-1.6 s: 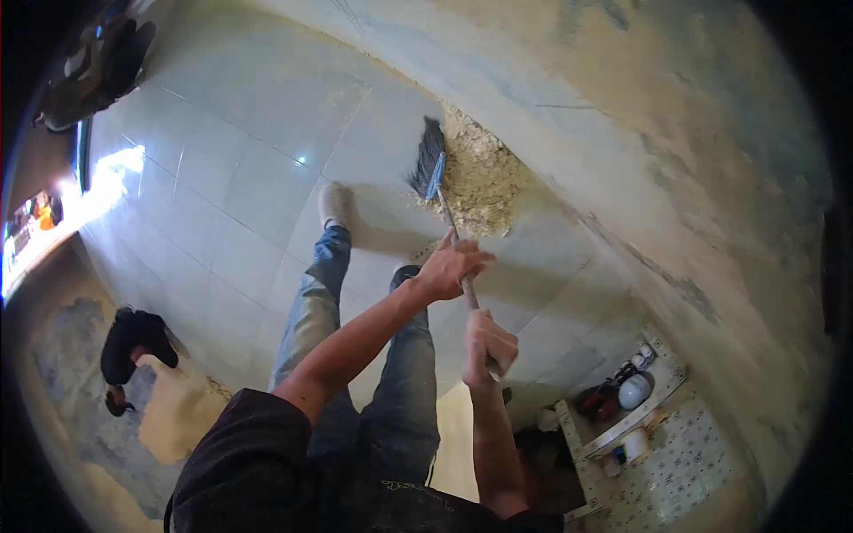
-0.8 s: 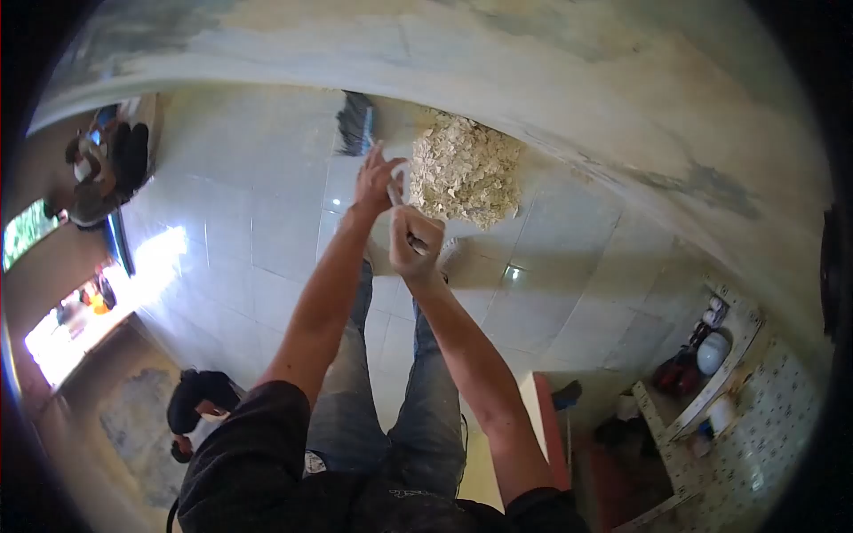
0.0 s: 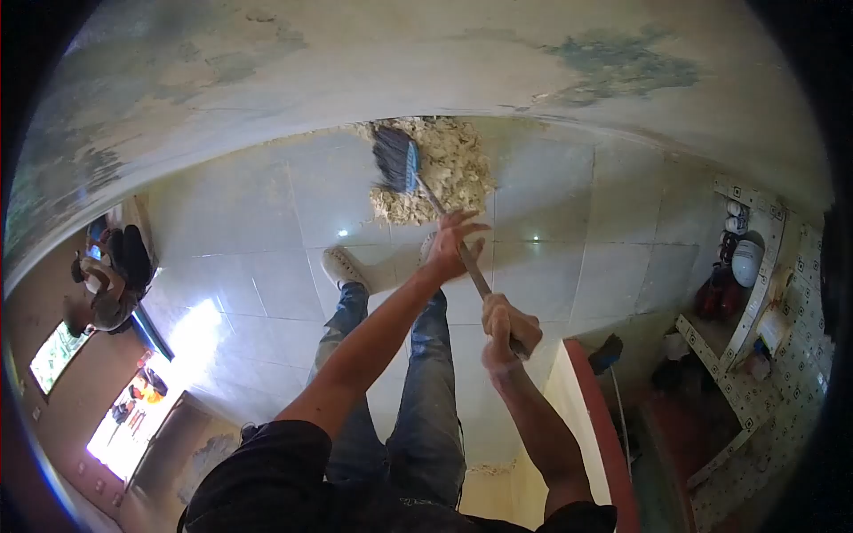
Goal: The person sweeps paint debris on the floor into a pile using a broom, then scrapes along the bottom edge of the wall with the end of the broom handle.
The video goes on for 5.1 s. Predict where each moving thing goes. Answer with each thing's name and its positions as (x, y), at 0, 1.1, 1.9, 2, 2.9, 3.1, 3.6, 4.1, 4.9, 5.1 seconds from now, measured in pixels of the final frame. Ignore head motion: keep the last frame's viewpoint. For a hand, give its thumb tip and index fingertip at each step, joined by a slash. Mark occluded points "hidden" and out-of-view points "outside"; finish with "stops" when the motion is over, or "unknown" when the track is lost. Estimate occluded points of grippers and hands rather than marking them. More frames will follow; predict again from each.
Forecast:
broom with blue head and black bristles: (437, 207) (455, 249) (437, 191) (458, 191) (268, 263) (206, 263) (289, 223) (271, 285) (233, 244) (210, 266)
pile of beige paint flakes: (446, 167) (544, 180) stops
left hand: (480, 243)/(487, 228) (497, 294)/(497, 286) (463, 199)/(477, 186) (488, 212)/(502, 201) (308, 282)/(305, 271) (227, 250)/(226, 245) (333, 224)/(318, 200) (334, 316)/(324, 312) (267, 233)/(267, 223) (253, 262)/(253, 249)
right hand: (506, 307)/(501, 335) (545, 520)/(578, 476) (509, 247)/(498, 276) (544, 277)/(527, 306) (276, 394)/(305, 409) (203, 295)/(215, 308) (301, 287)/(295, 293) (272, 454)/(289, 461) (213, 303)/(221, 317) (207, 341)/(224, 354)

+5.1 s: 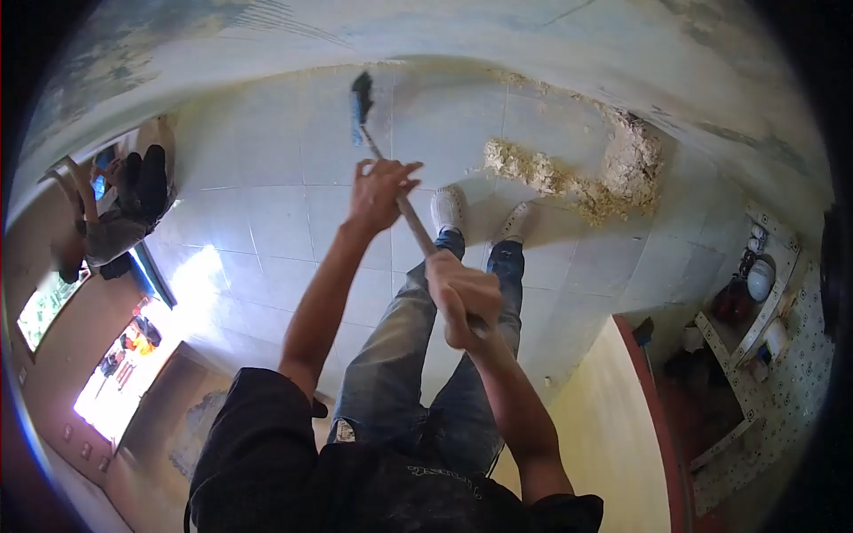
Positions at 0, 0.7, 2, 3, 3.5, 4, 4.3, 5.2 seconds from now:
broom with blue head and black bristles: (386, 171) (484, 152) (594, 189) (646, 200) (599, 208) (663, 216) (640, 227) (668, 231)
pile of beige paint flakes: (630, 168) (630, 168) (630, 168) (630, 168) (630, 168) (661, 180) (685, 196) (693, 206)
left hand: (415, 182)/(419, 165) (489, 167)/(499, 156) (586, 216)/(602, 202) (618, 218)/(632, 206) (570, 221)/(582, 205) (653, 242)/(667, 232) (629, 260)/(648, 250) (662, 250)/(675, 238)
right hand: (435, 278)/(451, 299) (544, 238)/(536, 250) (634, 322)/(619, 336) (671, 321)/(657, 333) (663, 322)/(649, 337) (709, 339)/(695, 352) (703, 362)/(688, 376) (722, 329)/(711, 350)

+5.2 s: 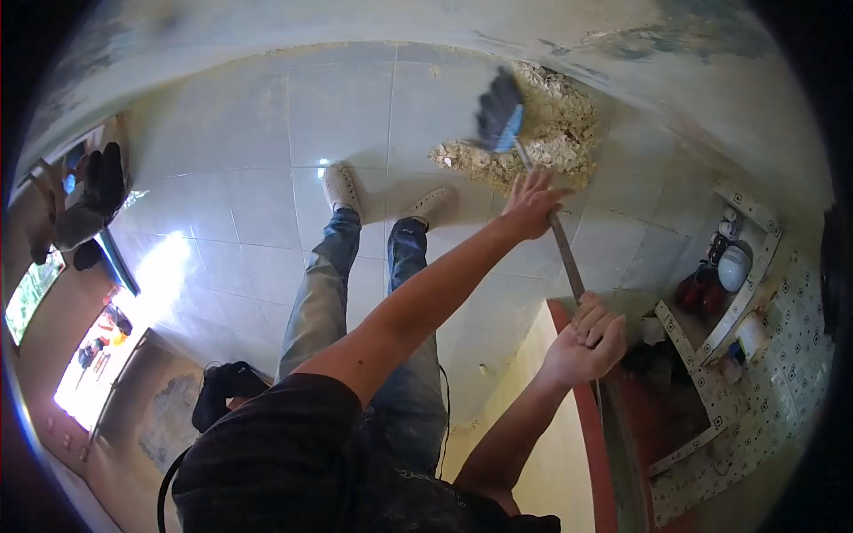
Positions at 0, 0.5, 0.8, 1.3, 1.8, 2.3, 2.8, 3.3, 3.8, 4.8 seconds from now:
broom with blue head and black bristles: (532, 173) (401, 163) (371, 165) (567, 155) (547, 201) (473, 235) (573, 226) (447, 151) (567, 218) (155, 236)
pile of beige paint flakes: (557, 131) (576, 134) (576, 134) (598, 135) (607, 163) (607, 163) (602, 165) (580, 145) (573, 144) (554, 142)
left hand: (553, 208)/(570, 192) (422, 187)/(437, 168) (376, 152)/(377, 127) (558, 202)/(578, 183) (518, 229)/(543, 221) (455, 238)/(473, 223) (557, 253)/(575, 247) (439, 184)/(456, 171) (559, 254)/(572, 246) (167, 225)/(174, 206)
right hand: (618, 311)/(596, 344) (534, 320)/(508, 342) (433, 210)/(424, 241) (615, 307)/(588, 325) (611, 371)/(575, 391) (511, 306)/(502, 328) (591, 372)/(572, 395) (482, 292)/(469, 316) (580, 382)/(557, 402) (306, 205)/(324, 208)

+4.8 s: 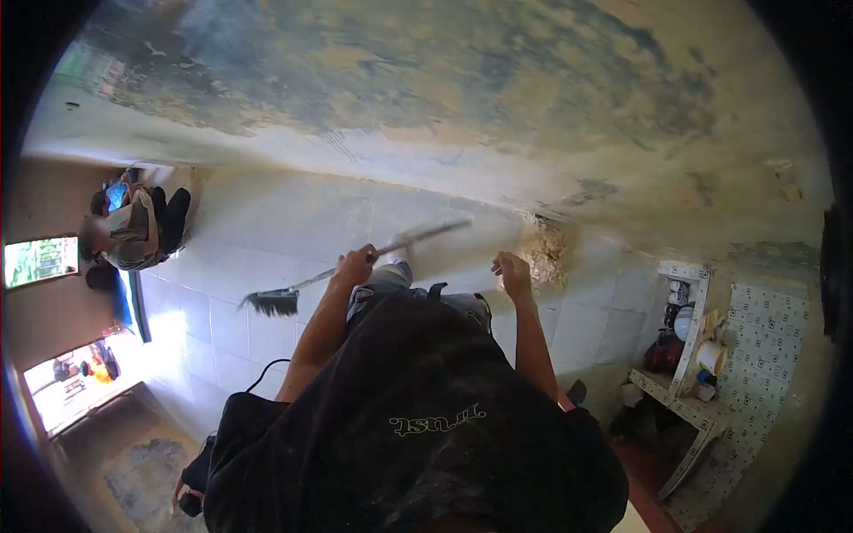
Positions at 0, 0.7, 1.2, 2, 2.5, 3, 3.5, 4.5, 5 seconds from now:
broom with blue head and black bristles: (349, 265) (305, 231) (347, 215) (403, 306) (392, 296) (393, 290) (389, 288) (387, 281) (396, 269)
left hand: (368, 261)/(373, 253) (309, 205)/(318, 220) (323, 175)/(335, 200) (392, 269)/(400, 252) (394, 273)/(394, 271) (397, 263)/(398, 261) (397, 265)/(393, 262) (395, 261)/(393, 256) (405, 234)/(402, 229)
right hand: (496, 254)/(490, 260) (457, 241)/(454, 250) (378, 238)/(390, 222) (403, 338)/(405, 344) (387, 336)/(389, 339) (386, 325)/(390, 327) (379, 328)/(384, 330) (376, 317)/(379, 319) (387, 292)/(393, 294)

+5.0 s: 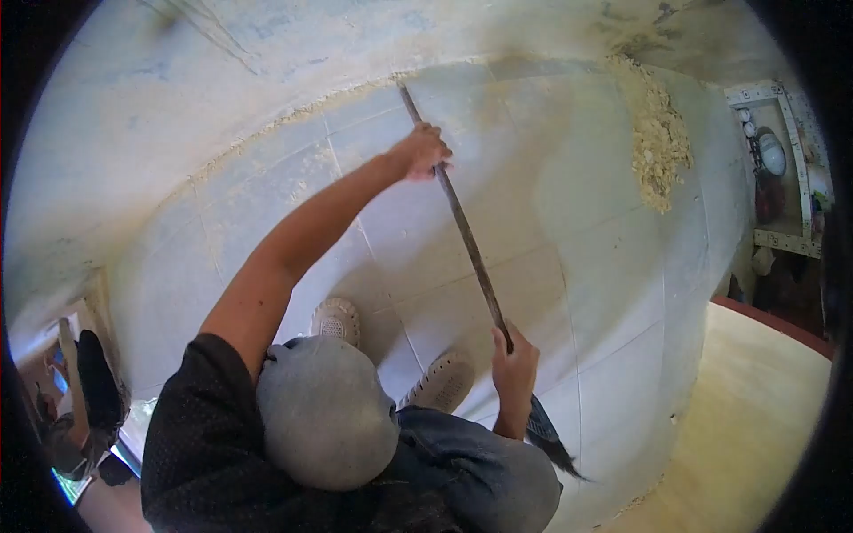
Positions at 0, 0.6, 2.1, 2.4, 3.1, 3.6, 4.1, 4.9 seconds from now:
broom with blue head and black bristles: (477, 260) (479, 248) (494, 240) (485, 250) (478, 234) (439, 244) (463, 239) (500, 230)
left hand: (445, 172)/(433, 165) (455, 153)/(443, 146) (433, 132)/(416, 138) (424, 144)/(408, 149) (453, 160)/(441, 154) (415, 174)/(402, 165) (445, 169)/(427, 160) (478, 155)/(460, 145)
right hand: (496, 329)/(505, 323) (495, 323)/(505, 314) (534, 315)/(542, 295) (522, 316)/(535, 302) (502, 317)/(511, 305) (469, 330)/(478, 313) (479, 333)/(493, 315) (514, 317)/(525, 298)

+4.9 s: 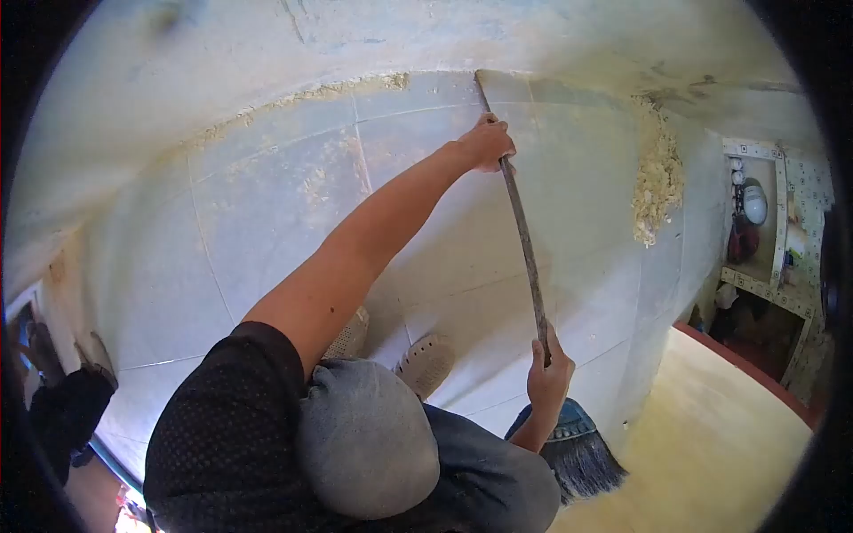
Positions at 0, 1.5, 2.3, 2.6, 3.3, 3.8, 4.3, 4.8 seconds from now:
broom with blue head and black bristles: (528, 256) (458, 278) (442, 278) (462, 274) (454, 274) (439, 272) (467, 272) (466, 273)
left hand: (511, 175)/(494, 161) (426, 178)/(401, 172) (405, 181)/(378, 173) (436, 182)/(414, 170) (424, 180)/(398, 171) (408, 182)/(382, 176) (439, 186)/(414, 178) (440, 183)/(413, 175)
right hand: (537, 340)/(546, 323) (485, 362)/(495, 337) (473, 360)/(481, 332) (487, 360)/(496, 337) (481, 360)/(491, 334) (474, 361)/(481, 335) (495, 360)/(504, 337) (489, 362)/(500, 339)

